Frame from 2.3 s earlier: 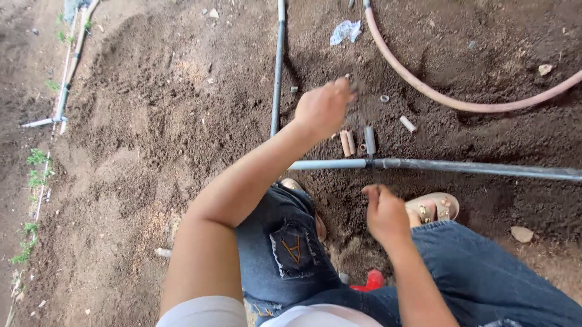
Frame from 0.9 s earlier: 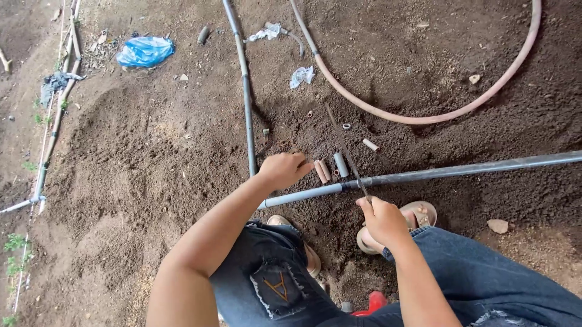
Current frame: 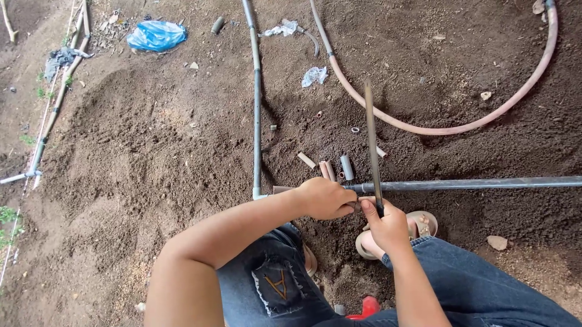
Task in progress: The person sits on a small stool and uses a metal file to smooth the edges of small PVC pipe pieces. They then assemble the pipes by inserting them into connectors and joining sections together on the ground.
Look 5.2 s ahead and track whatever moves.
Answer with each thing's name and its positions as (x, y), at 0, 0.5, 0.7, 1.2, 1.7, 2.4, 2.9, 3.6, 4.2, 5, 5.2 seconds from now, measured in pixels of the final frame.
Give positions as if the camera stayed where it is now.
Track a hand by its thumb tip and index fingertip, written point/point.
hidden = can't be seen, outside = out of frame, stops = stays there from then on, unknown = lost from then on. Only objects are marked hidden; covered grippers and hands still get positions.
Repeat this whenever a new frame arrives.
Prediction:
metal saw blade with black taped handle: (373, 147) (405, 132) (386, 140) (350, 150) (359, 145) (362, 147) (396, 153) (453, 165) (417, 164) (424, 158) (425, 157)
gray-brown pipe piece: (320, 194) (345, 193) (339, 178) (334, 172) (341, 199) (340, 179) (263, 113) (332, 173) (356, 196) stops
left hand: (349, 207)/(343, 204) (360, 201)/(350, 200) (349, 179)/(347, 180) (344, 174)/(338, 168) (349, 202)/(344, 199) (342, 176)/(337, 181) (271, 102)/(264, 114) (344, 174)/(343, 167) (367, 205)/(373, 191) (371, 204)/(369, 198) (368, 201)/(368, 197)
right hand: (363, 201)/(363, 204) (370, 201)/(374, 200) (378, 199)/(366, 204) (358, 206)/(353, 209) (362, 205)/(358, 214) (358, 208)/(350, 216) (328, 227)/(327, 229) (416, 193)/(407, 196) (379, 203)/(381, 201) (383, 201)/(379, 206) (384, 200)/(379, 205)

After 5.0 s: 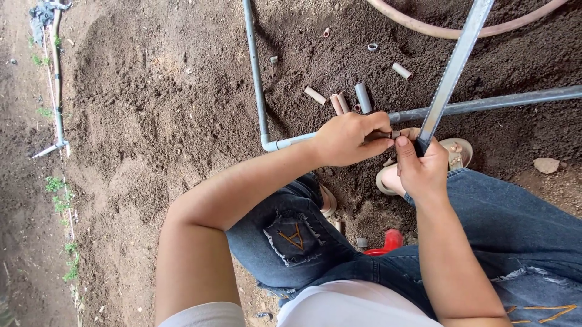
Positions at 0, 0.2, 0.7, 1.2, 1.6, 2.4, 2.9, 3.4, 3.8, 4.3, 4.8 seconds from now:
metal saw blade with black taped handle: (453, 73) (454, 71) (448, 47) (468, 59) (472, 60) (365, 71) (386, 61) (351, 90) (378, 64) (344, 96) (379, 82)
gray-brown pipe piece: (368, 136) (369, 135) (346, 137) (362, 140) (357, 125) (337, 99) (333, 137) (320, 99) (327, 128) (300, 71) (349, 140)
left hand: (387, 142)/(384, 135) (382, 139)/(383, 134) (382, 138)/(386, 134) (385, 141)/(386, 150) (376, 129)/(384, 123) (358, 108)/(353, 89) (374, 131)/(361, 127) (342, 88)/(330, 87) (366, 118)/(352, 119) (319, 64)/(304, 68) (370, 141)/(357, 140)
right hand: (402, 135)/(397, 142) (402, 134)/(397, 141) (390, 137)/(392, 132) (395, 143)/(398, 135) (400, 140)/(402, 133) (377, 146)/(376, 139) (380, 141)/(380, 149) (368, 152)/(363, 158) (375, 139)/(367, 143) (362, 151)/(356, 155) (378, 146)/(373, 153)

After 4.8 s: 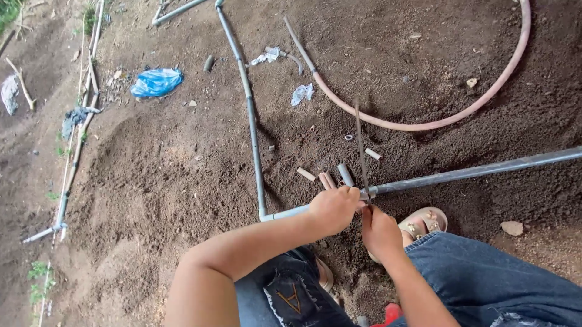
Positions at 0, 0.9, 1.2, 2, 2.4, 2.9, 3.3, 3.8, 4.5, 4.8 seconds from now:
metal saw blade with black taped handle: (363, 156) (359, 147) (358, 144) (343, 165) (366, 144) (370, 143) (355, 157) (362, 152) (386, 150) (398, 148)
gray-brown pipe piece: (341, 202) (336, 191) (335, 189) (319, 161) (338, 188) (317, 159) (334, 174) (337, 190) (301, 159) (303, 185)
left hand: (358, 202)/(348, 202) (354, 188)/(340, 188) (353, 185)/(339, 186) (332, 155)/(322, 160) (346, 177)/(344, 179) (325, 158)/(317, 159) (348, 178)/(338, 175) (352, 184)/(346, 186) (312, 153)/(316, 156) (320, 163)/(327, 171)
right hand: (366, 208)/(363, 215) (363, 200)/(356, 208) (361, 199)/(355, 206) (355, 213)/(349, 223) (369, 197)/(363, 208) (373, 216)/(362, 217) (365, 218)/(360, 222) (366, 213)/(359, 219) (347, 219)/(343, 229) (380, 217)/(366, 214)

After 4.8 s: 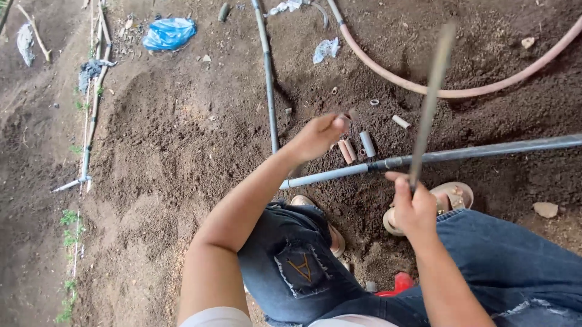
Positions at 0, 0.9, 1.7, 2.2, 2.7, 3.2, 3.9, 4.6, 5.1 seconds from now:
metal saw blade with black taped handle: (430, 107) (515, 107) (396, 116) (386, 120) (415, 113) (429, 105) (421, 121) (398, 122) (416, 117)
gray-brown pipe piece: (320, 145) (371, 170) (359, 143) (360, 149) (345, 150) (376, 171) (383, 197) (387, 206) (391, 196)
left hand: (340, 122)/(347, 131) (383, 172)/(384, 170) (374, 144)/(376, 133) (372, 147)/(373, 148) (365, 125)/(373, 143) (386, 169)/(368, 186) (383, 151)/(391, 156) (346, 171)/(355, 175) (354, 155)/(357, 157)
right hand: (402, 181)/(386, 179) (406, 187)/(416, 168) (388, 191)/(382, 188) (385, 189)/(380, 188) (397, 187)/(381, 186) (383, 182)/(382, 177) (375, 194)/(386, 196) (382, 203)/(388, 195) (387, 194)/(392, 186)

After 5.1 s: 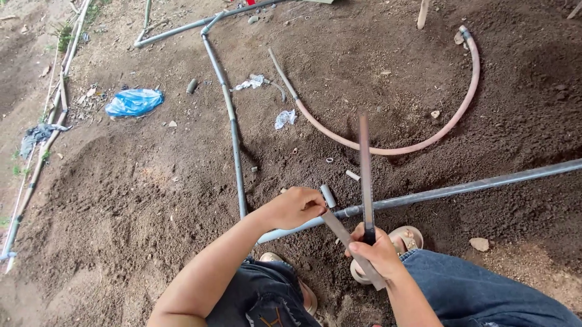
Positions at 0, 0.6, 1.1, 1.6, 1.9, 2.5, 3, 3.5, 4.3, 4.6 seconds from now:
metal saw blade with black taped handle: (366, 179) (379, 176) (380, 176) (388, 170) (392, 171) (388, 173) (392, 183) (387, 178) (390, 196) (388, 189)
gray-brown pipe piece: (353, 249) (350, 243) (351, 245) (354, 242) (356, 239) (355, 235) stops
left hand: (318, 211)/(320, 213) (316, 190)/(314, 192) (330, 208)/(328, 206) (332, 201)/(331, 199) (334, 195)/(333, 190) (324, 185)/(324, 182) (333, 192)/(332, 193) (332, 201)/(327, 193) (298, 166)/(300, 169) (319, 190)/(320, 190)
right hand: (350, 248)/(354, 240) (347, 240)/(351, 235) (350, 242)/(356, 235) (357, 240)/(362, 232) (361, 232)/(365, 230) (356, 231)/(359, 228) (358, 230)/(362, 229) (353, 234)/(360, 229) stops

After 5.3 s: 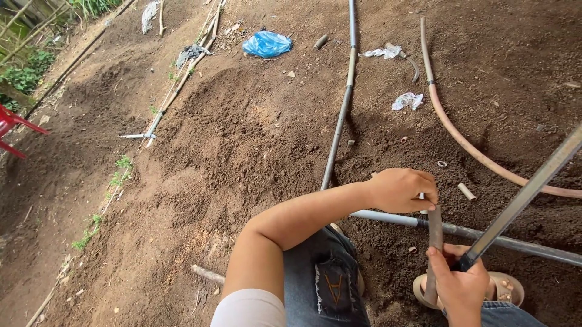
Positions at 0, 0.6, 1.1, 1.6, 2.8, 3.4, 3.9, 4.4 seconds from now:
metal saw blade with black taped handle: (520, 200) (488, 192) (496, 194) (513, 195) (523, 198) (540, 208) (534, 205) (540, 204)
left hand: (428, 206)/(428, 207) (418, 206)/(419, 207) (420, 208)/(416, 208) (423, 182)/(425, 188) (429, 207)/(426, 208) (426, 202)/(432, 202) (436, 203)/(428, 201) (406, 171)/(408, 170)
right hand: (432, 254)/(444, 251) (428, 256)/(441, 253) (427, 257)/(439, 256) (430, 257)/(442, 252) (434, 257)/(445, 254) (444, 258)/(451, 253) (439, 256)/(446, 257) (427, 257)/(442, 256)

